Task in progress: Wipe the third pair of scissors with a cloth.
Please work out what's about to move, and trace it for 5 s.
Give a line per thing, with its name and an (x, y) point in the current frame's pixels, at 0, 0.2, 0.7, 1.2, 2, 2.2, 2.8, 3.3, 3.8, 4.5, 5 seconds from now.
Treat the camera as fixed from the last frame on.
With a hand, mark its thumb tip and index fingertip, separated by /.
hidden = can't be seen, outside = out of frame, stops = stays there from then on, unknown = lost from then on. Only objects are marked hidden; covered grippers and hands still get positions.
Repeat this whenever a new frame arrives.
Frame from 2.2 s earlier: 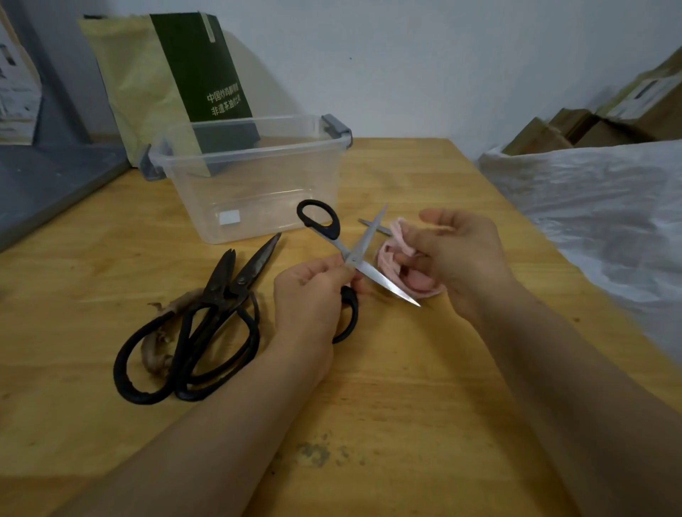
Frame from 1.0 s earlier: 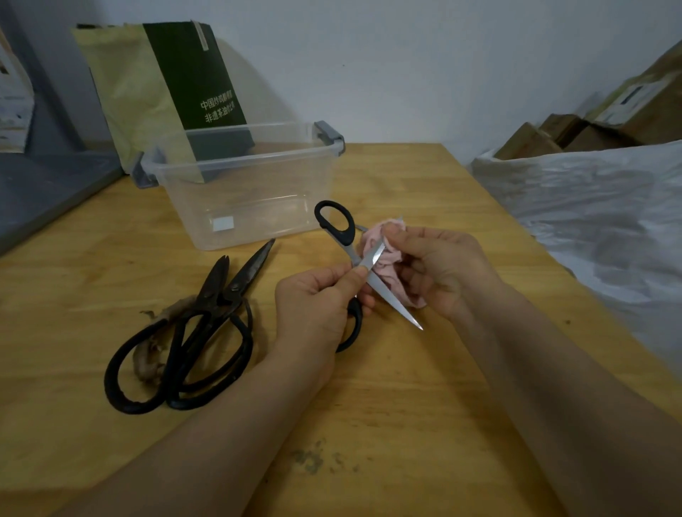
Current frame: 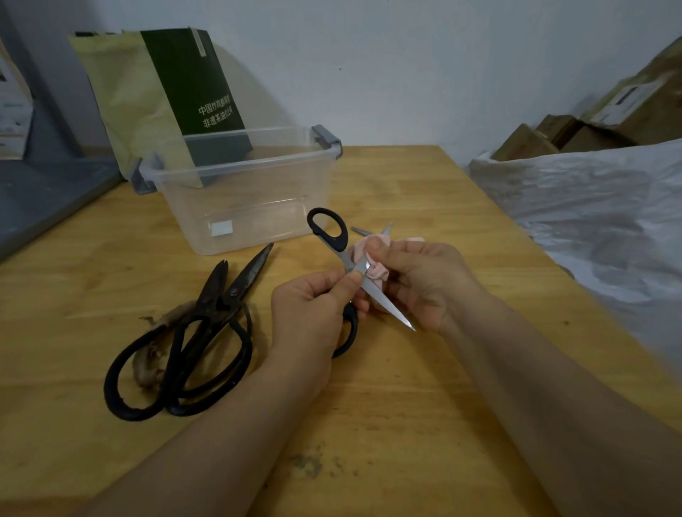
black-handled scissors with shiny silver blades: (357, 273) (349, 268) (356, 273) (362, 272) (352, 270) (353, 271) (349, 275) (326, 214) (335, 213) (302, 248) (346, 273)
pink cloth: (376, 262) (377, 268) (378, 269) (387, 263) (426, 241) (393, 272) (370, 276) (388, 267) (375, 289) (411, 263) (366, 272)
left hand: (357, 271)/(369, 283) (353, 268)/(363, 277) (357, 271)/(370, 279) (364, 274)/(373, 277) (349, 275)/(370, 275) (353, 291)/(371, 273) (357, 293)/(376, 281) (307, 248)/(313, 207) (317, 238)/(315, 220) (315, 256)/(321, 261) (346, 285)/(366, 287)
right hand: (361, 245)/(362, 260) (355, 265)/(347, 277) (349, 263)/(351, 276) (372, 234)/(379, 252) (419, 222)/(423, 201) (378, 240)/(376, 238) (349, 269)/(351, 276) (388, 234)/(379, 230) (371, 240)/(369, 255) (410, 235)/(415, 227) (346, 270)/(343, 256)

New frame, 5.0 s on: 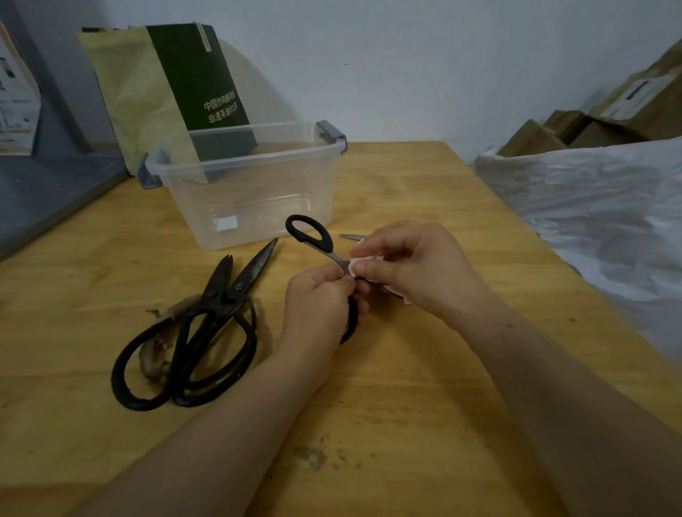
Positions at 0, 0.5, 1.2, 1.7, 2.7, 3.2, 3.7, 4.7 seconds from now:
black-handled scissors with shiny silver blades: (351, 268) (349, 270) (356, 270) (356, 276) (355, 274) (356, 269) (350, 253) (350, 254)
pink cloth: (371, 267) (368, 264) (370, 265) (369, 272) (380, 278) (397, 270) (386, 279) (386, 283)
left hand: (350, 280)/(370, 282) (351, 281)/(375, 286) (359, 282)/(380, 286) (353, 287)/(372, 290) (350, 286)/(364, 284) (349, 277)/(366, 284) (348, 260)/(356, 257) (349, 258)/(353, 257)
right hand: (351, 265)/(348, 250) (345, 254)/(352, 255) (347, 253)/(359, 258) (353, 259)/(354, 261) (364, 274)/(361, 270) (378, 260)/(381, 262) (375, 253)/(368, 253) (360, 268)/(361, 274)

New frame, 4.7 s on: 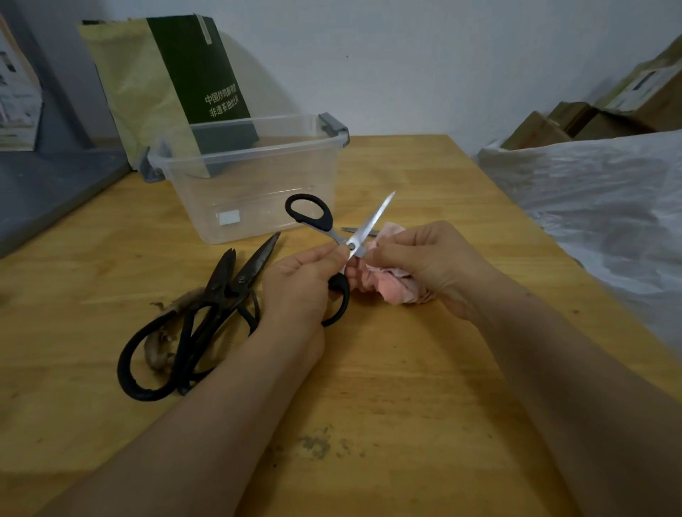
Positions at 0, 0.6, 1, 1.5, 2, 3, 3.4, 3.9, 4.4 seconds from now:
black-handled scissors with shiny silver blades: (353, 246) (351, 246) (351, 245) (312, 231) (355, 241) (364, 250) (371, 254) (367, 257) (371, 253)
pink cloth: (388, 275) (389, 279) (388, 282) (416, 267) (380, 265) (383, 256) (399, 250) (382, 263) (393, 255)
left hand: (351, 251)/(355, 249) (346, 250)/(351, 249) (346, 247)/(351, 248) (311, 233)/(313, 234) (354, 247)/(353, 233) (365, 254)/(366, 242) (369, 260)/(370, 247) (363, 261)/(379, 255) (368, 259)/(370, 246)
right hand: (362, 260)/(363, 267) (362, 260)/(365, 268) (361, 259)/(364, 265) (408, 235)/(414, 241) (387, 232)/(369, 239) (367, 228)/(366, 244) (390, 214)/(384, 227) (367, 244)/(368, 256) (381, 223)/(379, 239)

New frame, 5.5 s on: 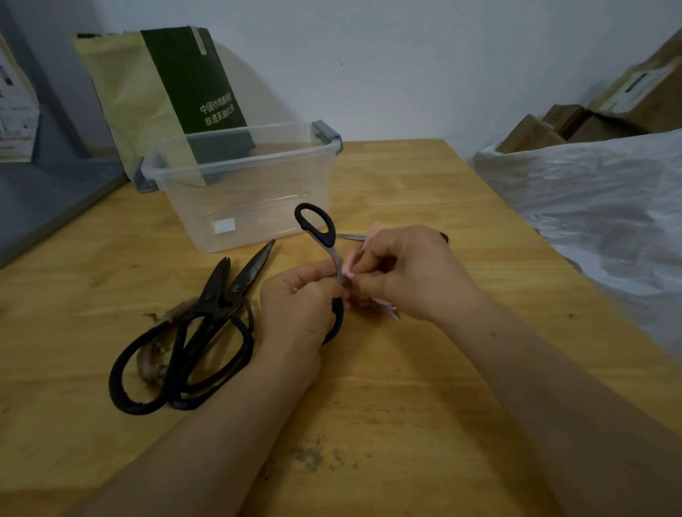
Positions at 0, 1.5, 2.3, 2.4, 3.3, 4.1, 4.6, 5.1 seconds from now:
black-handled scissors with shiny silver blades: (345, 275) (349, 272) (352, 262) (356, 264) (353, 258) (355, 255) (351, 248) (330, 245)
pink cloth: (360, 269) (385, 276) (367, 282) (371, 282) (363, 265) (361, 265) (365, 281) (371, 306)
left hand: (348, 289)/(363, 263) (335, 268)/(359, 282) (349, 263)/(354, 254) (350, 265)/(356, 255) (359, 264)/(360, 251) (351, 267)/(356, 249) (345, 259)/(346, 244) (328, 253)/(329, 244)
right hand: (353, 282)/(350, 283) (367, 253)/(363, 257) (366, 279)/(348, 277) (361, 289)/(348, 279) (352, 254)/(351, 250) (348, 248)/(343, 253) (352, 254)/(348, 263) (349, 291)/(350, 296)

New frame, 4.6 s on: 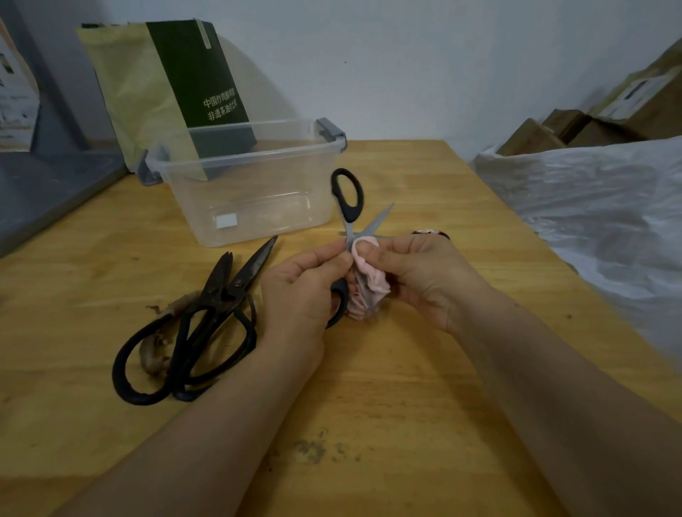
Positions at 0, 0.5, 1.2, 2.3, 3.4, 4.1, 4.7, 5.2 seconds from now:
black-handled scissors with shiny silver blades: (355, 245) (334, 241) (361, 247) (339, 238) (345, 241) (345, 247) (349, 250) (351, 253)
pink cloth: (368, 278) (374, 303) (372, 269) (385, 262) (385, 280) (370, 270) (371, 274) (377, 277)
left hand: (349, 255)/(351, 240) (332, 249)/(333, 241) (357, 258)/(363, 247) (333, 247)/(341, 236) (342, 244)/(343, 237) (342, 250)/(347, 246) (347, 252)/(354, 252) (349, 254)/(359, 257)
right hand: (356, 251)/(351, 260) (352, 287)/(353, 293) (358, 246)/(348, 253) (385, 234)/(381, 239) (382, 267)/(373, 254) (353, 234)/(351, 238) (354, 237)/(357, 239) (358, 238)/(364, 244)

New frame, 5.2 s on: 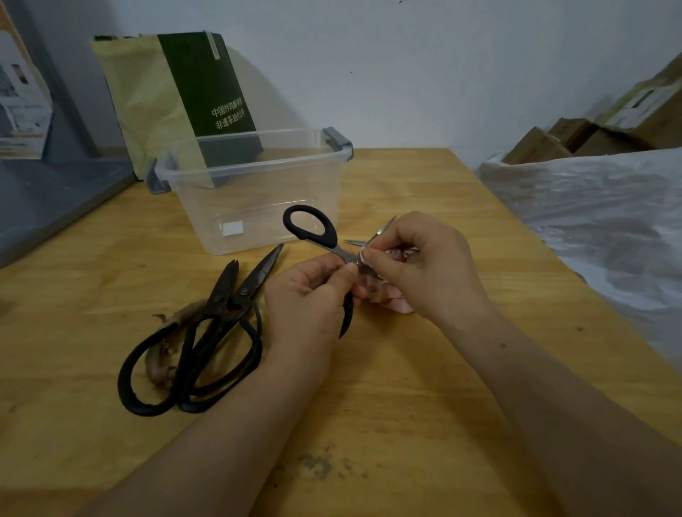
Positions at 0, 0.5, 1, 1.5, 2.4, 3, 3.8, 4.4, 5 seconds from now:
black-handled scissors with shiny silver blades: (358, 263) (360, 262) (346, 231) (345, 244) (346, 253) (359, 261) (353, 247) (365, 272) (361, 271)
pink cloth: (384, 287) (398, 267) (383, 278) (377, 291) (413, 246) (371, 264) (396, 281) (409, 262) (381, 273)
left hand: (356, 264)/(366, 267) (359, 265)/(371, 273) (331, 244)/(336, 206) (332, 261)/(351, 225) (349, 262)/(345, 257) (360, 281)/(378, 277) (349, 265)/(357, 255) (365, 270)/(371, 284) (354, 271)/(371, 282)
right hand: (365, 248)/(371, 254) (405, 224)/(407, 232) (390, 225)/(387, 251) (387, 248)/(374, 262) (423, 217)/(417, 199) (354, 255)/(352, 253) (368, 254)/(379, 250) (401, 242)/(400, 248) (362, 265)/(356, 254)

